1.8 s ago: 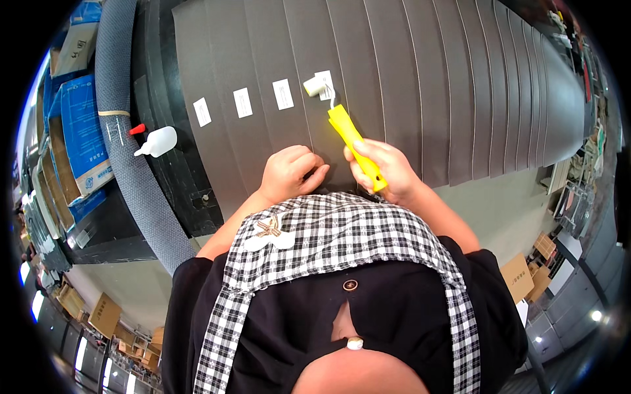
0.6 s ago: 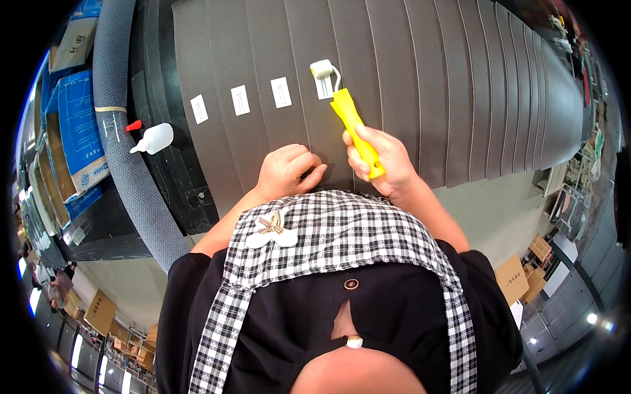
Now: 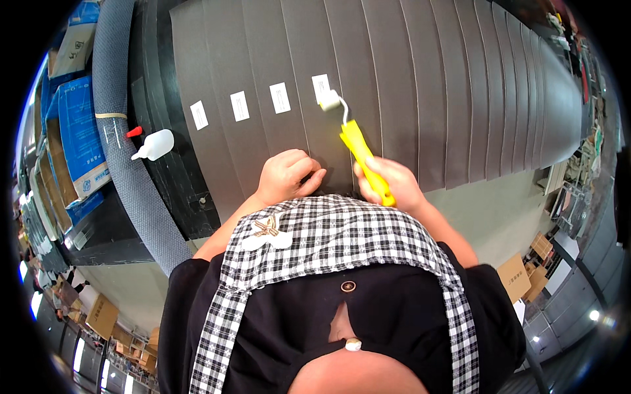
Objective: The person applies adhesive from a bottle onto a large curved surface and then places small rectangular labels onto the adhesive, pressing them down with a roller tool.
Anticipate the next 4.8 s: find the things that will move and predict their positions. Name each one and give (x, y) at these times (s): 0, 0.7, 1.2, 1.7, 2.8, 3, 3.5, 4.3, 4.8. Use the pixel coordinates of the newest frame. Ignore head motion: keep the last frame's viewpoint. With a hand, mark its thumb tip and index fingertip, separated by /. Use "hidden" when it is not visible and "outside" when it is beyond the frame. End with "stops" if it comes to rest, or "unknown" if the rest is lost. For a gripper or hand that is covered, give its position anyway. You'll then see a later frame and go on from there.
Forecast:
small roller with yellow handle: (357, 146) (311, 3) (305, 2) stops
white glue bottle: (157, 145) (157, 145) (157, 145) (157, 147) (339, 150) (313, 151) (322, 160) (320, 153) (319, 151)
left hand: (322, 170)/(312, 171) (177, 160)/(174, 164) (141, 144)/(124, 142) (165, 158)/(148, 141) (347, 148)/(336, 131) (331, 151)/(322, 138) (340, 166)/(329, 153) (336, 162)/(324, 152) (325, 162)/(312, 150)
right hand: (368, 153)/(357, 173) (301, 19)/(311, 20) (385, 79)/(382, 70) (387, 90)/(385, 81) (385, 110)/(367, 92) outside outside outside (418, 12)/outside

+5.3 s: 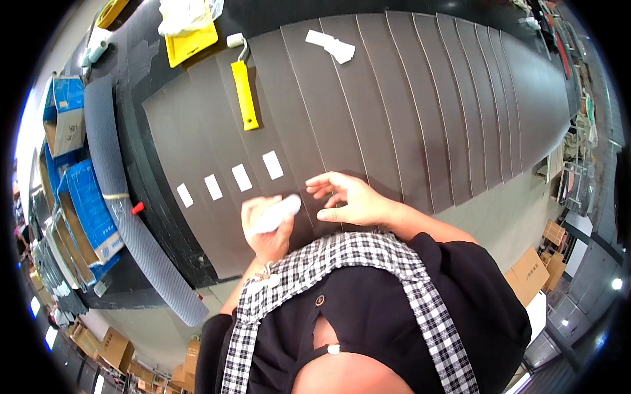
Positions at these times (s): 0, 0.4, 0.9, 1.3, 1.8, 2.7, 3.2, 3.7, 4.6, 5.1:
white glue bottle: (276, 214) (329, 201) (345, 149) (353, 136) (339, 148) (328, 159) (328, 160) (334, 155) (327, 155) (328, 158)
left hand: (293, 212)/(280, 199) (343, 206)/(328, 186) (318, 219)/(315, 205) stops
right hand: (319, 210)/(309, 182) (348, 199)/(315, 194) (359, 143)/(346, 135) (369, 124)/(351, 123) (336, 147)/(333, 135) (310, 162)/(316, 142) (309, 165)/(315, 144) (314, 159)/(323, 139) (305, 161)/(312, 141) (306, 164)/(313, 143)

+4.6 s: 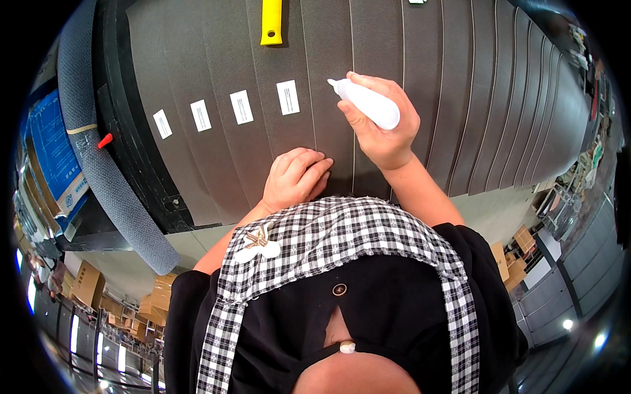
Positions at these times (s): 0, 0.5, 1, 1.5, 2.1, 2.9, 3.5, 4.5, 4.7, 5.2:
white glue bottle: (368, 102) (368, 107) (368, 114) (368, 128) (375, 104) (376, 131) (367, 108) (373, 133) (374, 128) (372, 118)
right hand: (336, 103)/(354, 80) (337, 107)/(355, 83) (339, 114)/(353, 92) (340, 128)/(354, 106) (344, 103)/(360, 81) (350, 130)/(364, 109) (337, 107)/(352, 86) (344, 132)/(359, 112) (345, 127)/(361, 105) (343, 116)/(359, 96)

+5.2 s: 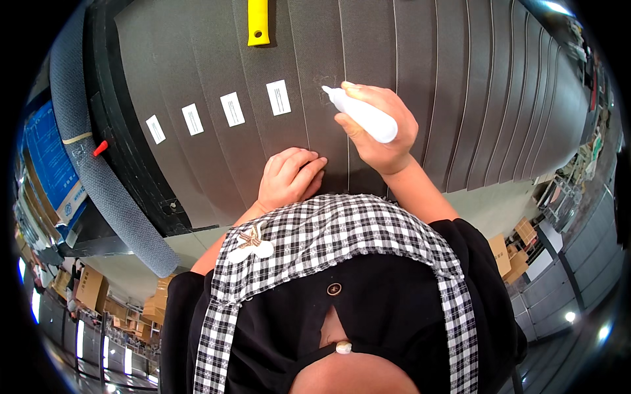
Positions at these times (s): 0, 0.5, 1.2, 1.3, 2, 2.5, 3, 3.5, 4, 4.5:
white glue bottle: (364, 114) (366, 110) (370, 130) (368, 122) (367, 119) (369, 131) (365, 110) (369, 134) (313, 192) (133, 176)
right hand: (335, 114)/(349, 93) (336, 108)/(352, 90) (340, 132)/(356, 110) (338, 122)/(352, 98) (337, 121)/(351, 99) (339, 134)/(354, 111) (337, 108)/(349, 87) (390, 114)/(353, 109) (326, 153)/(288, 158) (346, 118)/(331, 114)

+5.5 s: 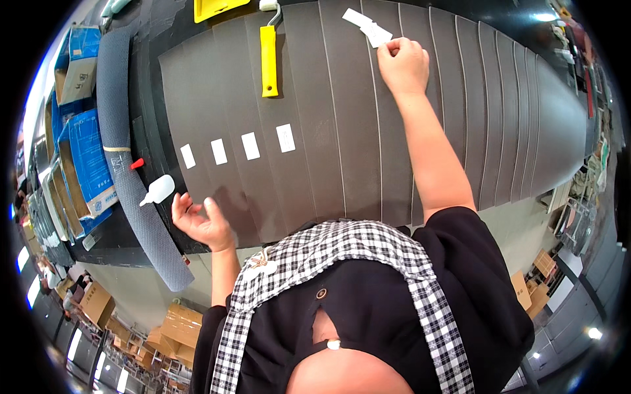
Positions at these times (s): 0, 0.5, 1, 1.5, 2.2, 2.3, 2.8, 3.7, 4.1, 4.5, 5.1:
small roller with yellow handle: (268, 47) (268, 47) (268, 47) (268, 47) (268, 47) (268, 47) (268, 47) (268, 47) (265, 55) (301, 126) (326, 167)
single white rectangular label: hidden hidden (379, 37) (335, 171) (324, 134) (323, 134) stops
left hand: (208, 200)/(176, 197) (260, 186)/(246, 168) (265, 181)/(258, 165) (329, 176)/(326, 175) (322, 155)/(321, 159) (322, 155)/(321, 160) (328, 173)/(326, 144) (317, 161)/(310, 137) (276, 82)/(252, 85) (317, 174)/(294, 162) (325, 213)/(318, 211)
right hand: (382, 47)/(388, 49) (382, 47)/(386, 50) (374, 48)/(382, 51) (343, 167)/(344, 157) (323, 126)/(325, 123) (322, 125)/(325, 122) (322, 124)/(324, 121) (324, 115)/(331, 110) (346, 106)/(351, 106) (315, 181)/(313, 144) (327, 171)/(322, 179)

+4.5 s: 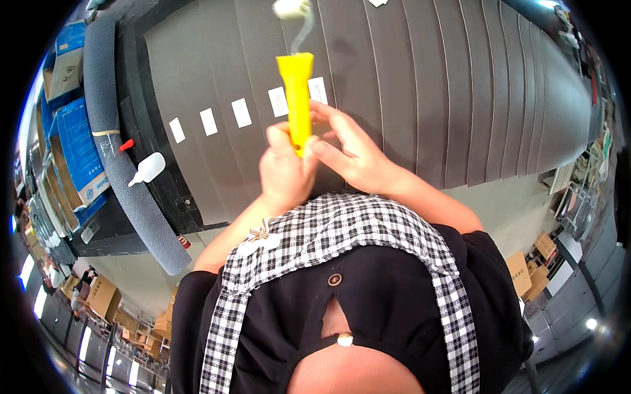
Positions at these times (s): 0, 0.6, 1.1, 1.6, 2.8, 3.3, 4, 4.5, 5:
small roller with yellow handle: (297, 84) (325, 130) (328, 142) (334, 136) (337, 154) (329, 135) (339, 167) (340, 159) (336, 130)
left hand: (315, 139)/(291, 127) (325, 183)/(318, 181) stops
right hand: (314, 145)/(311, 106) (327, 137)/(322, 146) (334, 147)/(325, 158) (340, 135)/(326, 149) (340, 157)/(332, 169) (334, 136)/(326, 151) (348, 169)/(336, 183) (349, 159)/(337, 173) (345, 132)/(334, 147)

